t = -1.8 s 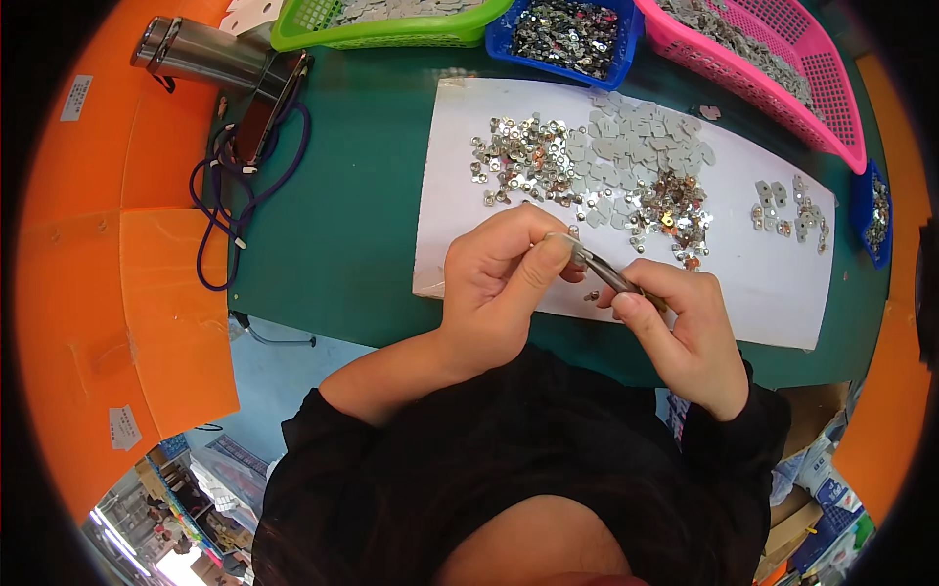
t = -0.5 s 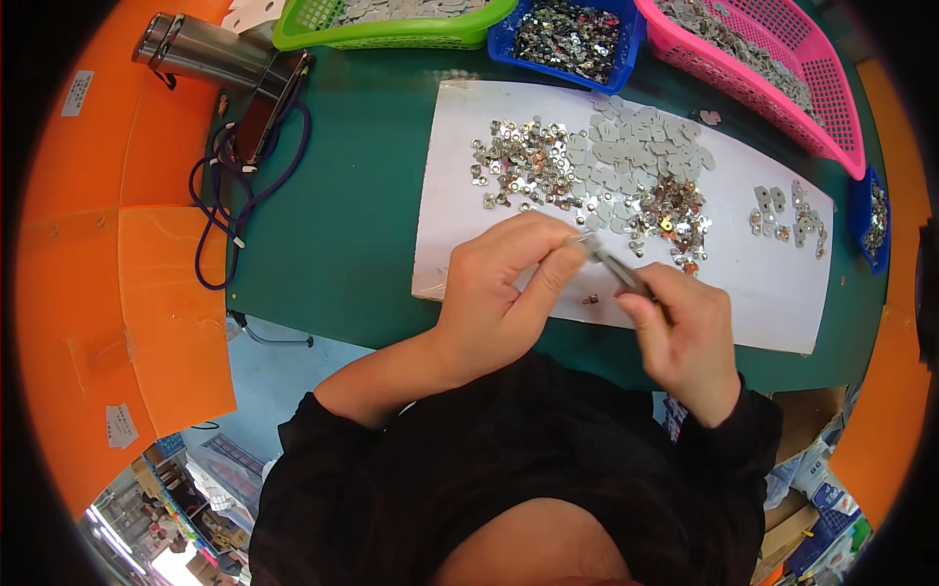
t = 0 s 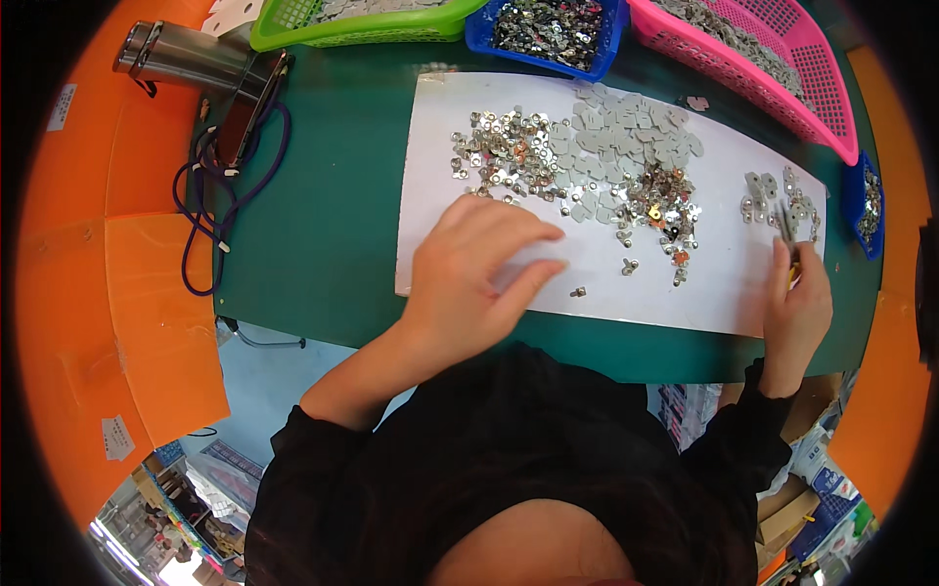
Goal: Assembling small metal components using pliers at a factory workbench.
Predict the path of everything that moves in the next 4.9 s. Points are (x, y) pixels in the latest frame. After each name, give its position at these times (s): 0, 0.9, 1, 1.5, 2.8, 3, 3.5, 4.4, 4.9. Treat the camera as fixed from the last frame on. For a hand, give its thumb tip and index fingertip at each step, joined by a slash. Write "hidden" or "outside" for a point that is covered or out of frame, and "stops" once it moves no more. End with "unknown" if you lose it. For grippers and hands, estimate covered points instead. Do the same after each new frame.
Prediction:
yellow-handled needle-nose pliers: (791, 249) (591, 328) (598, 340) (597, 310) (613, 347) (682, 327) (679, 317) (661, 282) (638, 280)
small flat gray plate: hidden (578, 189) (568, 194) (551, 224) (563, 239) (604, 270) (622, 288) (587, 258) (577, 261)
tiny shiny metal clip: (578, 292) (578, 292) (578, 292) (579, 287) (633, 293) (643, 294) (631, 283) (589, 261) (579, 260)
left hand: (542, 262)/(548, 235) (571, 206)/(566, 191) (565, 210)/(565, 183) (549, 232)/(554, 203) (553, 235)/(559, 226) (581, 261)/(588, 255) (596, 269)/(599, 278) (572, 256)/(564, 252) (565, 254)/(550, 247)
right hand: (781, 242)/(794, 257) (605, 327)/(592, 295) (608, 329)/(594, 300) (616, 307)/(594, 277) (617, 323)/(618, 316) (633, 299)/(641, 288) (632, 291)/(641, 271) (626, 282)/(649, 238) (638, 283)/(651, 231)

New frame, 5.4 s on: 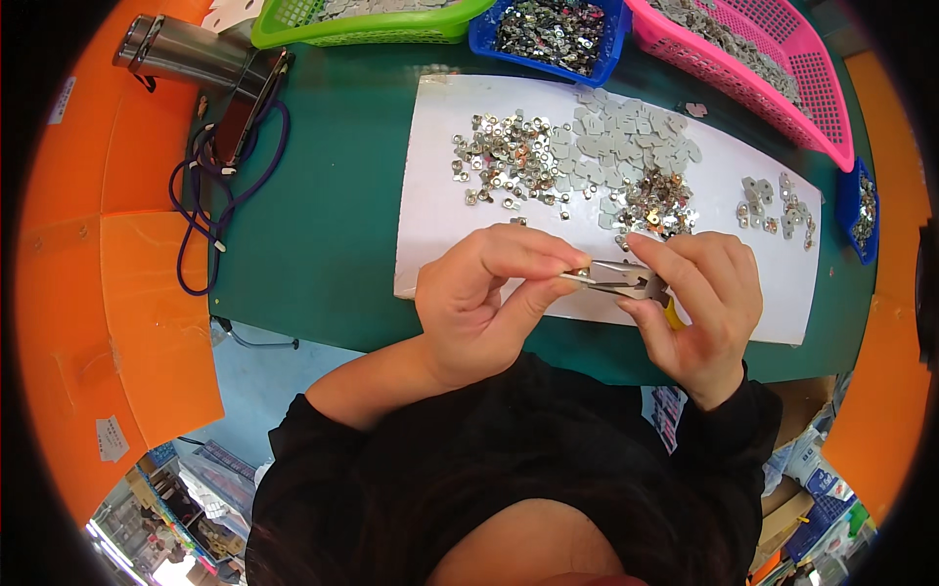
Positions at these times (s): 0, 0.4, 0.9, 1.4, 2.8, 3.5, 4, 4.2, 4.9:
yellow-handled needle-nose pliers: (648, 286) (643, 286) (645, 294) (637, 299) (623, 309) (620, 302) (619, 284) stops
small flat gray plate: (575, 277) (573, 279) (573, 290) (572, 299) (577, 274) (575, 272) (574, 244) stops
tiny shiny metal clip: (582, 271) (579, 270) (578, 281) (575, 289) hidden hidden hidden hidden hidden
left hand: (559, 278)/(548, 266) (557, 281)/(548, 269) (562, 296)/(550, 277) (560, 298)/(549, 290) (548, 270)/(561, 264) (553, 272)/(559, 266) (558, 250)/(553, 227) (564, 254)/(562, 230) unknown
right hand: (623, 298)/(642, 241) (624, 292)/(649, 240) (624, 302)/(648, 246) (635, 315)/(644, 252) (632, 302)/(613, 361) (623, 310)/(616, 336) (617, 294)/(621, 302) (613, 296)/(618, 307) (611, 299)/(619, 308)

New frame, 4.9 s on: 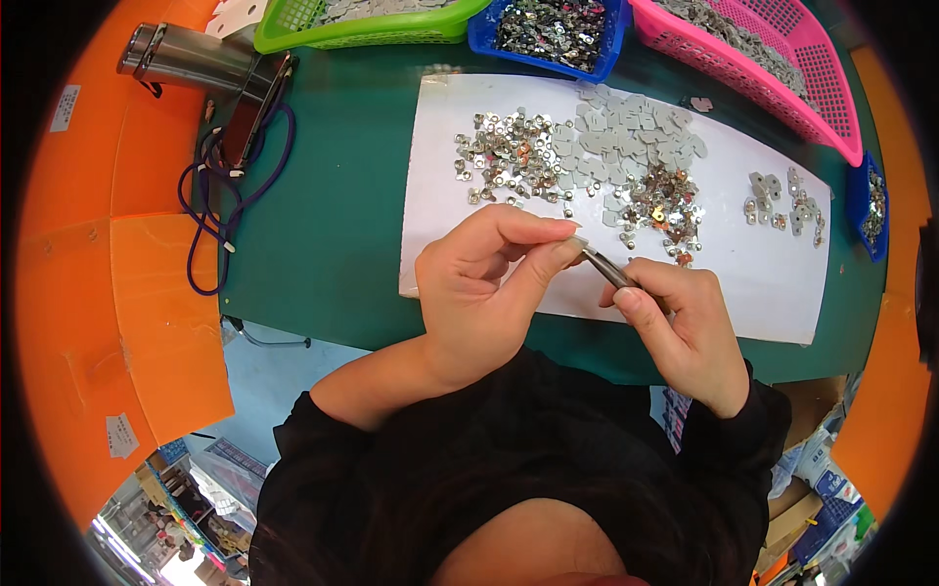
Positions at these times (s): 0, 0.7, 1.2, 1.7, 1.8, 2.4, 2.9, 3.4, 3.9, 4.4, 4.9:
yellow-handled needle-nose pliers: (627, 283) (621, 275) (617, 281) (676, 233) (673, 251) (697, 253) (692, 277) (681, 278) (661, 288) (669, 274) (648, 283)
small flat gray plate: (575, 237) (574, 231) (550, 247) (537, 226) (537, 224) (582, 257) (608, 294) (609, 304) (592, 274) (575, 257) (578, 271)
tiny shiny metal clip: hidden hidden hidden (547, 235) (546, 234) (591, 271) (612, 311) (612, 320) hidden hidden hidden
tiny shiny metal clip: hidden hidden hidden hidden hidden (637, 253) (629, 285) (623, 292) (604, 269) (585, 246) (588, 264)
right hand: (615, 297)/(625, 307) (618, 285)/(625, 304) (601, 294)/(627, 295) (668, 240)/(680, 223) (656, 252)/(666, 230) (641, 262)/(647, 243) (628, 286)/(631, 275) (620, 296)/(634, 284) (606, 281)/(612, 259) (660, 278)/(654, 238) (653, 291)/(647, 252)

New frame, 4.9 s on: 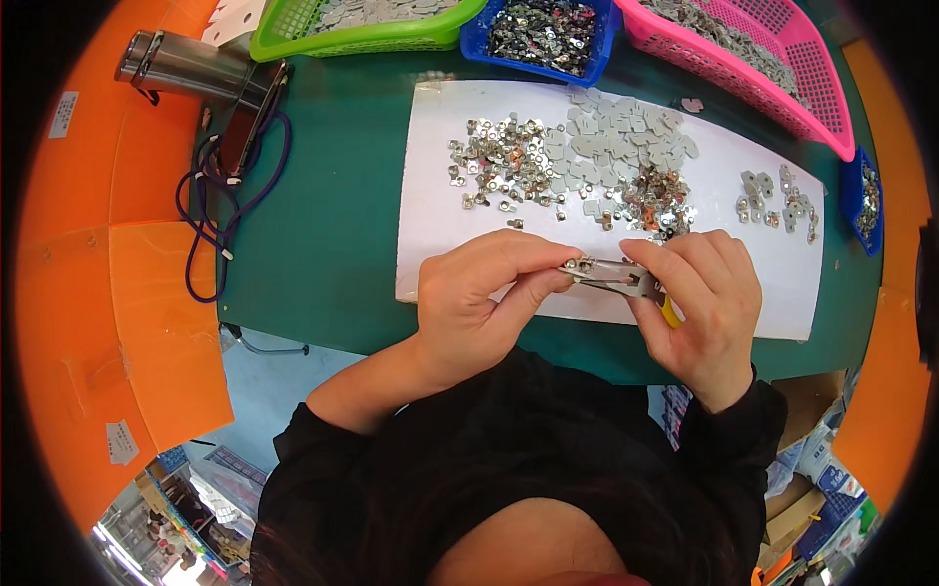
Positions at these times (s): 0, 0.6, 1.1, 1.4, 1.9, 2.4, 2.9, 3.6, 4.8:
yellow-handled needle-nose pliers: (643, 283) (631, 299) (617, 331) (611, 316) (602, 302) (619, 295) (634, 302) (621, 296) (813, 267)
left hand: (550, 272)/(564, 252) (549, 272)/(564, 267) (552, 270)/(557, 273) (542, 268)/(554, 273) (542, 260)/(541, 267) (546, 257)/(547, 272) (558, 272)/(552, 284) (553, 257)/(551, 273) (469, 144)/(461, 137)
right hand: (648, 291)/(640, 252) (617, 310)/(626, 281) (619, 321)/(596, 371) (617, 302)/(597, 370) (587, 323)/(603, 331) (618, 306)/(623, 310) (630, 320)/(647, 313) (616, 308)/(644, 314) (792, 259)/(795, 250)

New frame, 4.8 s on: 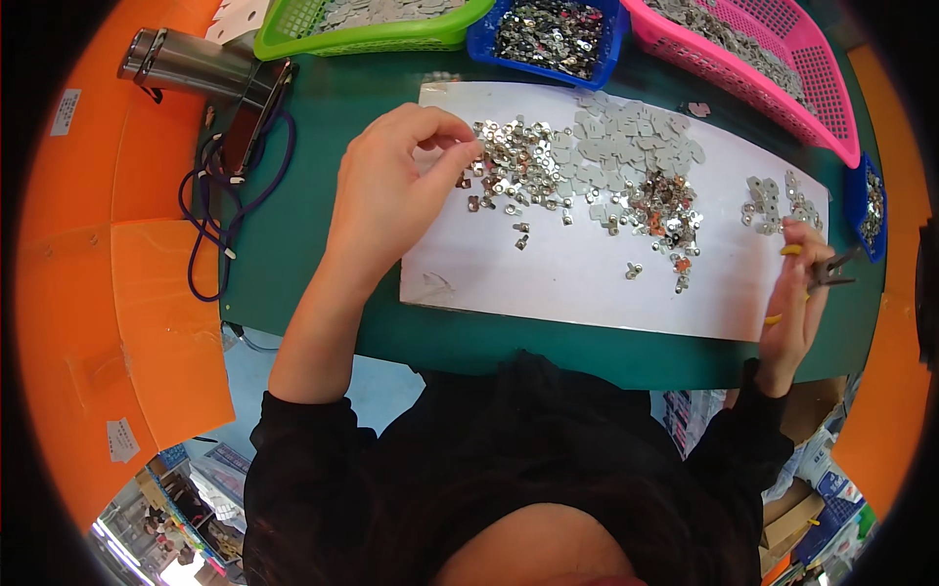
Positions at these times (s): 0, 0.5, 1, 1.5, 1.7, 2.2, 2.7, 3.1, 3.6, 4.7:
yellow-handled needle-nose pliers: (816, 274) (760, 291) (655, 270) (685, 251) (686, 254) (683, 265) (682, 276) (678, 291) (656, 276) (633, 282)
small flat gray plate: hidden hidden (591, 148) (589, 225) (586, 240) (597, 265) (598, 276) (595, 277) (586, 270) (576, 266)
tiny shiny metal clip: hidden hidden hidden (610, 231) (614, 234) (611, 248) (608, 270) (608, 277) (597, 265) hidden
left hand: (473, 148)/(464, 141) (562, 167)/(551, 146) (585, 165)/(575, 148) (581, 242)/(593, 209) (581, 246)/(598, 204) (579, 276)/(587, 229) (586, 287)/(595, 212) (572, 278)/(590, 253) (560, 268)/(579, 248) (561, 266)/(569, 264)
right hand: (795, 265)/(798, 256) (744, 284)/(746, 263) (654, 264)/(644, 235) (628, 242)/(632, 231) (626, 242)/(631, 229) (621, 259)/(627, 252) (617, 273)/(621, 261) (613, 290)/(615, 267) (661, 280)/(667, 245) (631, 292)/(640, 265)

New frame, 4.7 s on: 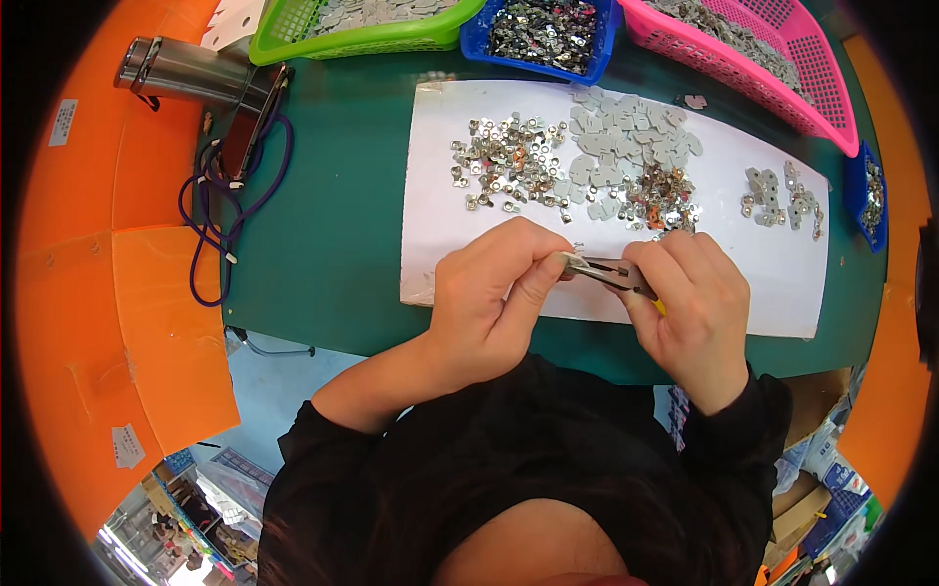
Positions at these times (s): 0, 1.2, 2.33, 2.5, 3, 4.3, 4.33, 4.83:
yellow-handled needle-nose pliers: (632, 275) (612, 309) (641, 297) (637, 298) (634, 298) (606, 274) (592, 268) (582, 357)
small flat gray plate: (574, 261) (563, 288) (577, 291) (576, 293) (574, 293) (465, 229) (474, 229) (506, 219)
tiny shiny metal clip: (565, 217) (565, 217) (565, 217) (565, 217) (565, 217) (565, 217) (565, 217) (583, 240)
left hand: (559, 261)/(567, 259) (546, 272)/(550, 285) (565, 274)/(557, 288) (563, 278)/(557, 289) (564, 276)/(558, 288) (429, 208)/(448, 230) (439, 209)/(459, 231) (479, 210)/(504, 220)
right hand: (631, 286)/(639, 258) (610, 301)/(625, 348) (649, 294)/(666, 304) (643, 299)/(664, 306) (640, 297)/(667, 307) (620, 269)/(617, 228) (608, 269)/(596, 221) (589, 329)/(580, 312)

